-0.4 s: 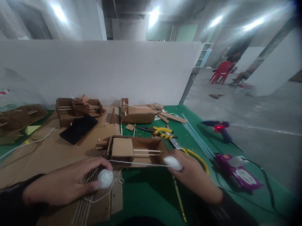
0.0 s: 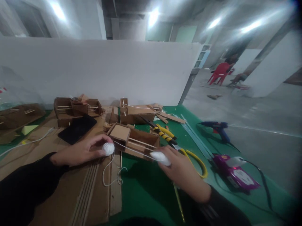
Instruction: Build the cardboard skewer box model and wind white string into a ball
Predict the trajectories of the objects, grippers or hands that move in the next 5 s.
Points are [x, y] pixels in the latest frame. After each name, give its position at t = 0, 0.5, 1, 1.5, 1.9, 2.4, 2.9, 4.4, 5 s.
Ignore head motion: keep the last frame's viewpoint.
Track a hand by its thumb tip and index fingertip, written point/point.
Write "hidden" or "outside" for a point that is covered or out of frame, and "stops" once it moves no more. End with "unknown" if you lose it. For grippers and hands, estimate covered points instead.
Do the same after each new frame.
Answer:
white string ball: [109, 149] [102, 159] [126, 153] [115, 141] [122, 154] [135, 170] [144, 156] [131, 186] [130, 175]
tapered spool of white string: [161, 158] [147, 185] [150, 178] stops
left hand: [107, 151]/[112, 144] [95, 161]/[107, 144] [122, 154]/[130, 145] [111, 139]/[117, 138] [118, 153]/[124, 143] [127, 175]/[132, 157] [121, 175]/[122, 186] [128, 196]/[138, 176] [130, 186]/[135, 162]
right hand: [161, 159]/[156, 154] [149, 196]/[144, 183] [122, 176]/[121, 185] [128, 193]/[131, 200] [134, 178]/[134, 158] [133, 182]/[136, 160] [140, 166]/[146, 150] [144, 157]/[143, 169] [126, 172]/[130, 188]

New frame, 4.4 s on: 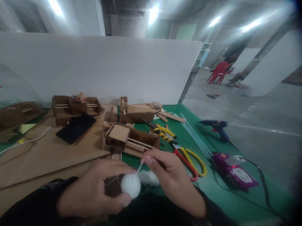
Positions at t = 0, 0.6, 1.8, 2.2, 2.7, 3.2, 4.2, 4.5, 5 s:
white string ball: [131, 185] [130, 175] [134, 186] [128, 170] [130, 175] [131, 178] [131, 173] [127, 173] [127, 170]
left hand: [128, 196]/[137, 175] [130, 185]/[135, 161] [130, 197]/[133, 158] [126, 177]/[130, 159] [131, 182]/[132, 164] [130, 189]/[129, 167] [130, 185]/[133, 158] [127, 182]/[126, 161] [130, 185]/[130, 161]
right hand: [145, 156]/[143, 168] [126, 171]/[129, 187] [133, 161]/[132, 164] [133, 174]/[130, 180] [144, 184]/[139, 193] [137, 163]/[132, 167] [139, 159]/[137, 162] [131, 167]/[129, 174] [139, 188]/[137, 199]

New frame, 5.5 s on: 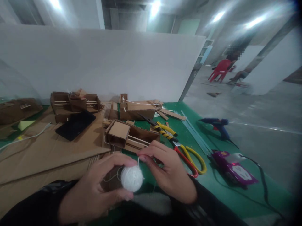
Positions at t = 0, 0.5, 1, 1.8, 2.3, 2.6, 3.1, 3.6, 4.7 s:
white string ball: [132, 178] [126, 163] [134, 180] [130, 170] [133, 180] [130, 171] [131, 173] [135, 187] [116, 145]
left hand: [131, 191]/[132, 165] [125, 173]/[125, 154] [129, 190]/[132, 164] [128, 177]/[135, 158] [130, 193]/[135, 164] [129, 180]/[135, 158] [128, 176]/[136, 160] [132, 195]/[136, 176] [112, 144]/[117, 137]
right hand: [141, 156]/[136, 158] [131, 183]/[128, 190] [142, 169]/[137, 170] [144, 187]/[141, 196] [134, 158]/[132, 162] [134, 173]/[133, 180] [148, 186]/[143, 194] [135, 166]/[132, 166] [134, 175]/[127, 153]

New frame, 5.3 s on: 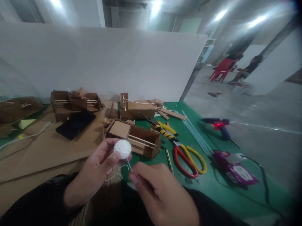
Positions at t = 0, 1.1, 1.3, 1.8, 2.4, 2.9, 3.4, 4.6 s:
white string ball: [123, 149] [128, 162] [126, 156] [129, 166] [134, 177] [134, 172] [135, 174] [130, 164]
left hand: [121, 151]/[122, 144] [127, 162]/[133, 149] [126, 158]/[129, 147] [128, 166]/[133, 156] [132, 185]/[130, 159] [132, 177]/[134, 163] [132, 177]/[134, 163] [126, 164]/[132, 154]
right hand: [132, 177]/[141, 190] [133, 159]/[131, 165] [133, 171]/[131, 176] [143, 171]/[138, 177] [131, 157]/[129, 157] [133, 155]/[131, 155] [133, 155]/[129, 155] [146, 180]/[146, 189]

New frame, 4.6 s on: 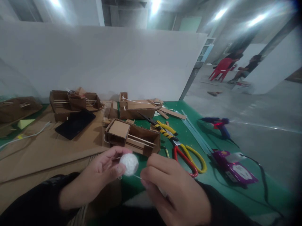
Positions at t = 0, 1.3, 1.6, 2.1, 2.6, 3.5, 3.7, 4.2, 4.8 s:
white string ball: [129, 164] [128, 161] [130, 170] [130, 170] [127, 159] [130, 170] [127, 163] [125, 166] [130, 174]
left hand: [125, 164]/[131, 153] [128, 162]/[126, 151] [130, 173]/[132, 160] [128, 177]/[133, 156] [127, 163]/[125, 149] [131, 180]/[134, 158] [128, 171]/[127, 153] [130, 178]/[125, 161] [132, 188]/[133, 163]
right hand: [145, 180]/[145, 189] [137, 186]/[137, 194] [141, 166]/[134, 170] [136, 158]/[133, 162] [130, 184]/[129, 192] [137, 158]/[130, 161] [132, 169]/[128, 174] [139, 182]/[133, 189] [141, 153]/[137, 157]

